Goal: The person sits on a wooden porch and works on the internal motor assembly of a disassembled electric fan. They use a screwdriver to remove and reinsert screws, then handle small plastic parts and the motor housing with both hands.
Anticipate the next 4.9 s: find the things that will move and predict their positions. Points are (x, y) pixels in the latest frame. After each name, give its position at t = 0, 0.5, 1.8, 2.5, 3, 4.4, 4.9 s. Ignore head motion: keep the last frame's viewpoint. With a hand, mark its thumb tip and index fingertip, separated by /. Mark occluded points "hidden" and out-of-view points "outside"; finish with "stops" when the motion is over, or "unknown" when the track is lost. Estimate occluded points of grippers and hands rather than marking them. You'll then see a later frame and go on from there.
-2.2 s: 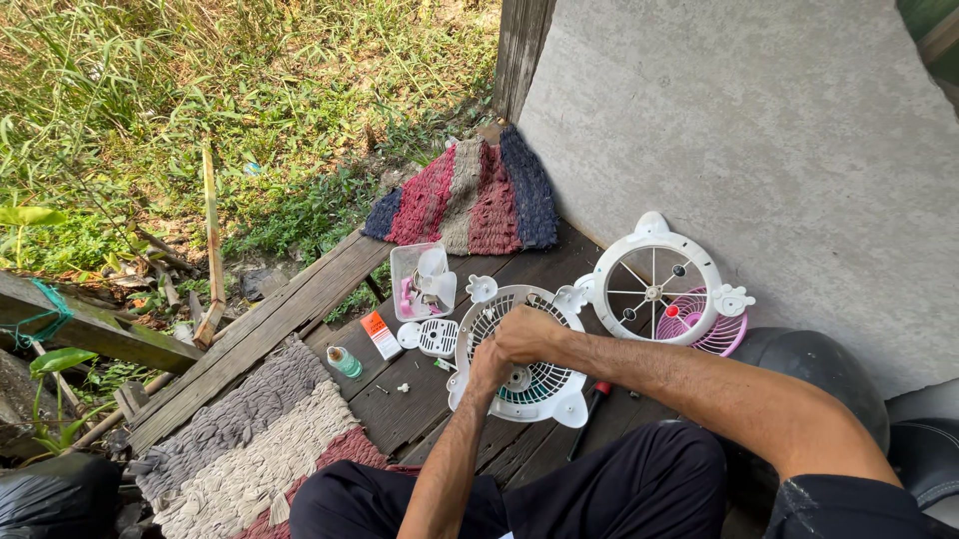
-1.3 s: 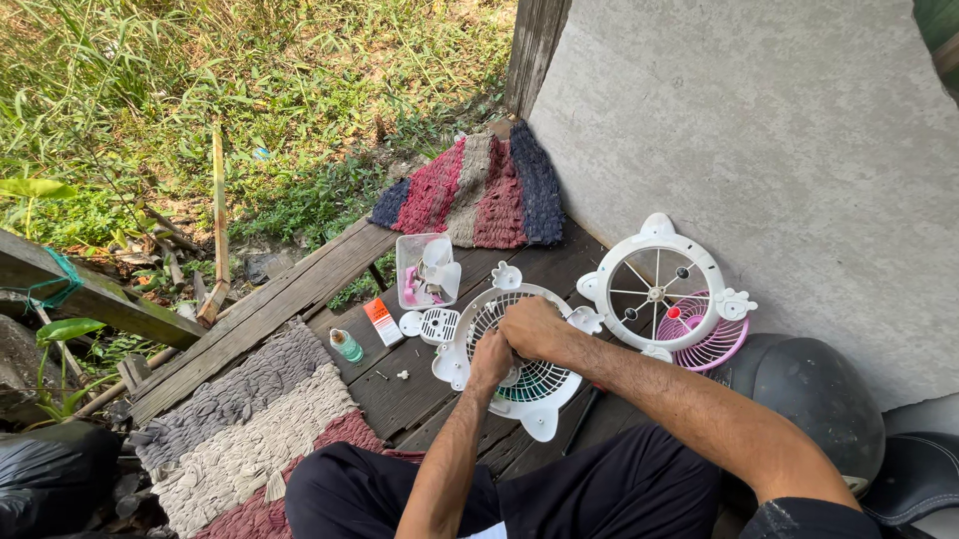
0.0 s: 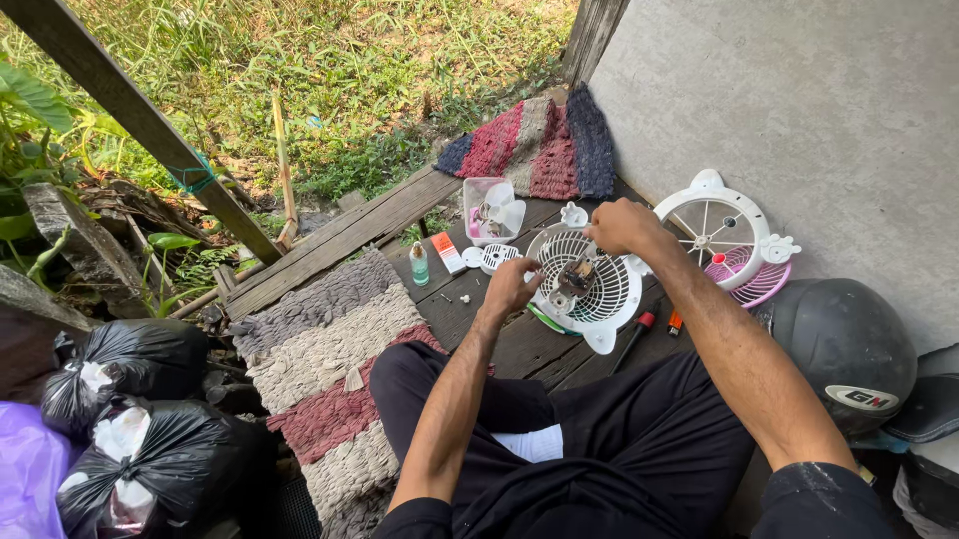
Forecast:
red-handled long screwdriver: (577, 231) (499, 266) (455, 282) stops
small metal screw: (445, 296) hidden hidden (473, 300) (546, 253) hidden hidden
left hand: (543, 277)/(540, 268) (447, 298)/(446, 291) (445, 303)/(444, 295) (480, 296)/(469, 294) (536, 277)/(530, 272) (588, 282)/(567, 264) (588, 281)/(567, 265)
right hand: (588, 232)/(598, 232) (519, 280)/(523, 286) (475, 305)/(474, 282) (487, 290)/(480, 286) (558, 249)/(556, 240) (574, 261)/(572, 260) (575, 262)/(574, 260)

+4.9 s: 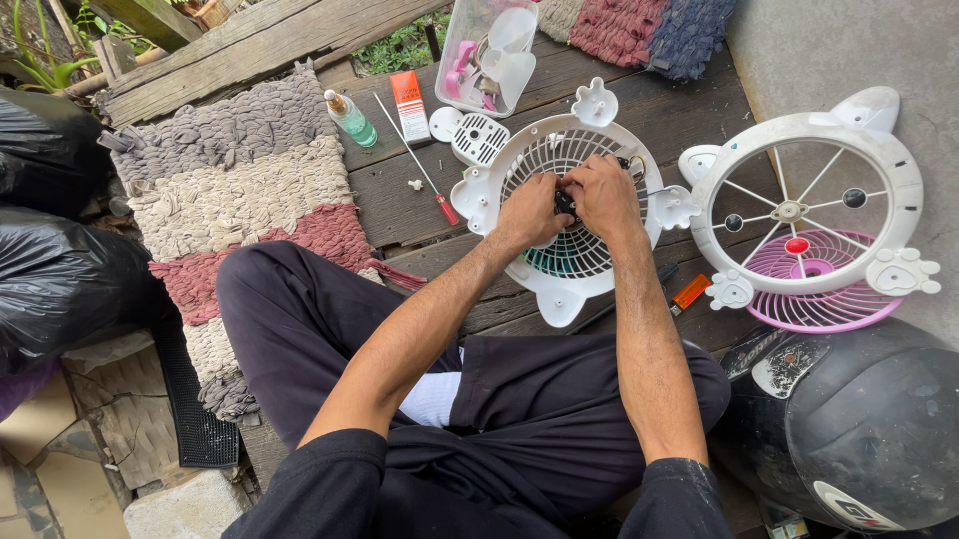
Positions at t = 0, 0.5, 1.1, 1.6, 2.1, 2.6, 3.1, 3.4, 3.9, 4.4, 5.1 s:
red-handled long screwdriver: (418, 163) (418, 163) (418, 163) (418, 163) (418, 163) (409, 158) (415, 158) (411, 154) (420, 140) (489, 146) (636, 168)
left hand: (570, 223)/(554, 188) (568, 223)/(553, 188) (560, 223)/(552, 196) (444, 198)/(439, 181) (387, 200)/(379, 174) (389, 201)/(383, 173) (392, 194)/(389, 179) (395, 199)/(389, 182) (383, 202)/(370, 163) (443, 203)/(412, 127) (598, 204)/(592, 196)
right hand: (567, 187)/(567, 184) (564, 188)/(565, 182) (558, 176)/(554, 171) (467, 222)/(464, 208) (414, 198)/(420, 186) (415, 206)/(416, 195) (425, 204)/(423, 188) (412, 203)/(420, 186) (396, 153)/(402, 141) (475, 172)/(477, 151) (624, 206)/(642, 177)

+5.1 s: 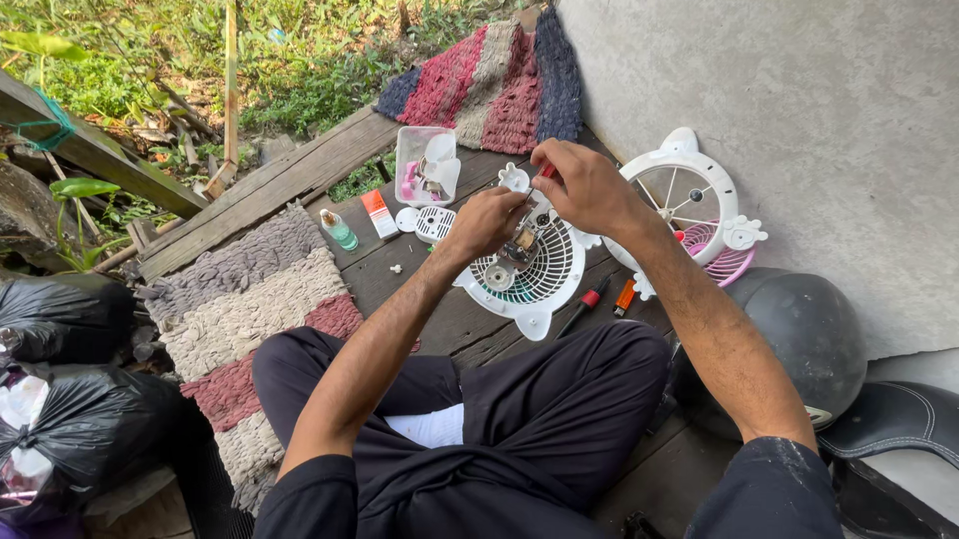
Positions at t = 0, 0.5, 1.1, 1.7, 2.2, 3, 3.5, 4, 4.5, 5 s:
red-handled long screwdriver: (542, 175) (541, 184) (541, 189) (534, 196) (524, 201) (520, 207) (521, 208) (520, 217) (523, 221) hidden
left hand: (528, 207)/(523, 207) (534, 206)/(527, 208) (533, 209)/(527, 213) (523, 221)/(522, 214) (514, 238)/(512, 234) (509, 240)/(508, 238) (508, 239)/(510, 238) (510, 241)/(511, 240) stops
right hand: (536, 180)/(539, 162) (539, 181)/(541, 170) (540, 186)/(542, 176) (525, 184)/(541, 173) (515, 187)/(530, 175) (506, 176)/(532, 181) (505, 186)/(533, 184) (499, 202)/(515, 191) (510, 198)/(511, 189) (506, 206)/(504, 197)

